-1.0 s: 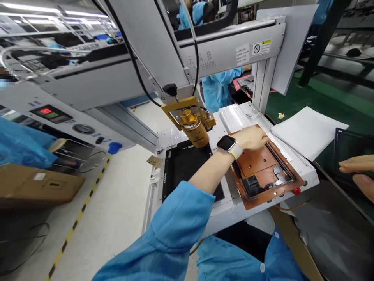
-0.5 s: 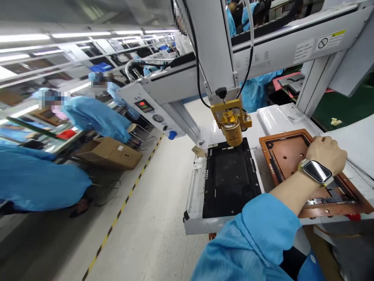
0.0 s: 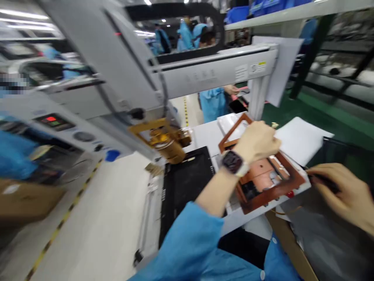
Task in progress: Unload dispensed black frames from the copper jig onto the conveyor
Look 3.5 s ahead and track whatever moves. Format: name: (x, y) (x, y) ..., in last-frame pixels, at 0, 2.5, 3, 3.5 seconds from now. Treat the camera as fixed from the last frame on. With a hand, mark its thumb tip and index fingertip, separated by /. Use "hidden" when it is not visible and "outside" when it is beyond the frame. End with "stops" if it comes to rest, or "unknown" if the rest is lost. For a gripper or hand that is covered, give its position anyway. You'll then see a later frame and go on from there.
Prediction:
copper jig cover frame: (261, 162) hidden (262, 159) (250, 147)
black plastic frame: hidden (351, 168) (340, 160) (254, 172)
right hand: (310, 183)/(302, 179) outside (342, 185)/(333, 181) (269, 192)/(261, 192)

